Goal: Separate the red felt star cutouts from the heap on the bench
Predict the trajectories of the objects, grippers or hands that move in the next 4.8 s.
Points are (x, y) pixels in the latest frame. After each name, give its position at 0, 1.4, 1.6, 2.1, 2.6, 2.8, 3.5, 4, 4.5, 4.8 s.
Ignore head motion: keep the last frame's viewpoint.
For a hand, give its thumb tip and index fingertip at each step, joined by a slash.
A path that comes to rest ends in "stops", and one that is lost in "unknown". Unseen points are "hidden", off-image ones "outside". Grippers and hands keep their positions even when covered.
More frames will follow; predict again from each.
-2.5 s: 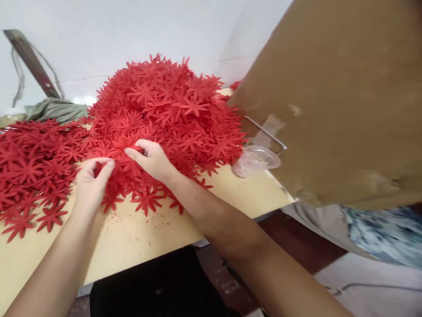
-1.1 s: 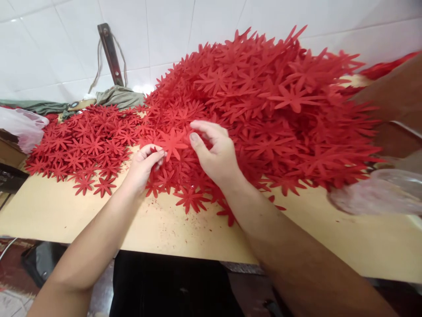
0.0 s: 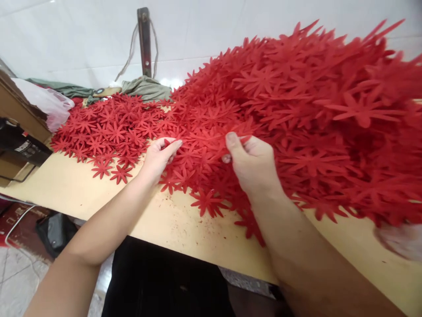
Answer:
stack of red felt star cutouts: (188, 143) (176, 141) (180, 148) (190, 162) (188, 155) (188, 152) (218, 169) (203, 149) (187, 142) (189, 155)
left hand: (187, 141)/(181, 147) (176, 140)/(175, 139) (182, 142)/(176, 153) (188, 161)/(178, 164) (196, 158)/(187, 152) (193, 153)/(183, 151) (228, 171)/(217, 163) (205, 148)/(195, 147) (192, 140)/(182, 143) (193, 149)/(187, 156)
right hand: (224, 133)/(226, 153) (230, 135)/(225, 135) (227, 139)/(222, 135) (181, 173)/(188, 144) (196, 144)/(186, 142) (210, 136)/(200, 139) (225, 138)/(220, 151) (234, 127)/(228, 139) (194, 141)/(199, 137) (192, 148)/(196, 149)

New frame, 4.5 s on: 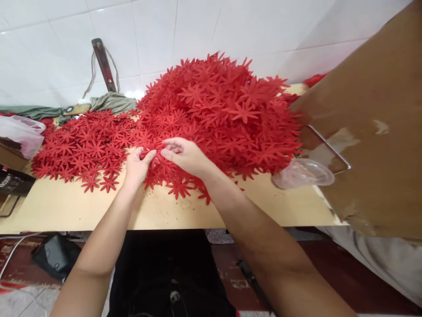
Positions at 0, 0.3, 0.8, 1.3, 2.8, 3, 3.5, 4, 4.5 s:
stack of red felt star cutouts: (156, 151) (159, 160) (158, 162) (161, 160) (157, 159) (147, 154) (150, 155) (167, 162) (167, 163)
left hand: (159, 150)/(153, 152) (160, 156)/(159, 161) (159, 158)/(154, 165) (161, 155)/(156, 157) (157, 154)/(153, 156) (146, 150)/(142, 153) (153, 150)/(149, 154) (170, 159)/(167, 159) (166, 156)/(162, 164)
right hand: (160, 151)/(163, 146) (160, 155)/(163, 155) (168, 145)/(181, 159) (159, 163)/(170, 167) (159, 157)/(171, 166) (168, 154)/(179, 162) (180, 143)/(180, 136) (169, 154)/(168, 158) (182, 140)/(187, 150)

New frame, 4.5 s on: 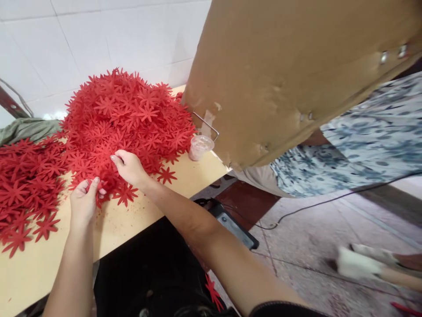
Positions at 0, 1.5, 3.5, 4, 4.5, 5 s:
stack of red felt star cutouts: (104, 182) (97, 191) hidden hidden hidden hidden
left hand: (100, 176)/(100, 184) (98, 181)/(97, 196) outside unknown
right hand: (111, 156)/(118, 164) (96, 187)/(99, 188) outside outside outside outside

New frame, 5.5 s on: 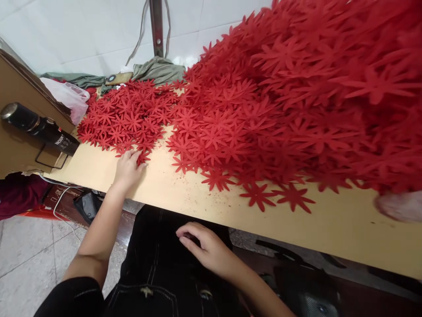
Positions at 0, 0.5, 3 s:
left hand: (144, 163)/(141, 151) (154, 166)/(146, 151) (184, 130)/(224, 113)
right hand: (180, 236)/(177, 238) (179, 236)/(174, 235) (193, 138)/(193, 113)

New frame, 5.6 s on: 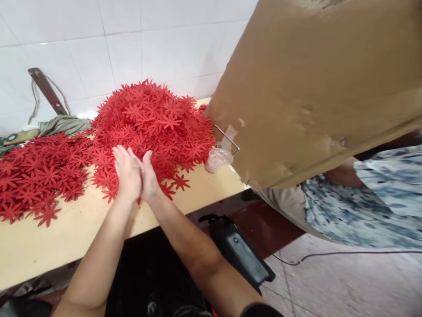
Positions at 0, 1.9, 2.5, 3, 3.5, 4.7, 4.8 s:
stack of red felt star cutouts: hidden hidden (125, 179) (124, 181) (125, 180) (133, 189) (140, 191)
right hand: (145, 153)/(119, 148) (111, 174)/(113, 157) (160, 169)/(153, 162) (220, 156)/(216, 159) (220, 159)/(215, 162) (175, 186)/(173, 169) (147, 209)/(147, 180)

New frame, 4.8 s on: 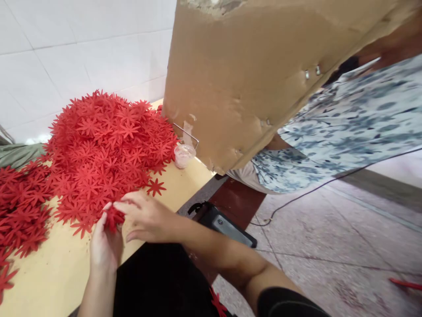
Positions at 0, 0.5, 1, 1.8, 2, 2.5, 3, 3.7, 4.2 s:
stack of red felt star cutouts: (113, 217) (116, 216) (106, 220) (106, 224) (88, 226) (106, 221) (114, 218) (106, 223) (105, 221)
left hand: (104, 212)/(109, 204) (116, 221)/(111, 215) (104, 220)/(100, 224) (100, 219)/(100, 219) (82, 219)/(82, 225) (115, 222)/(105, 213) (112, 215)/(109, 212) (111, 218)/(105, 221) (105, 218)/(99, 223)
right hand: (125, 237)/(118, 203) (118, 215)/(108, 209) (104, 222)/(108, 211) (97, 228)/(105, 224) (102, 227)/(110, 222) (105, 212)/(107, 215) (113, 205)/(115, 202) (104, 211)/(118, 218) (110, 199)/(116, 208)

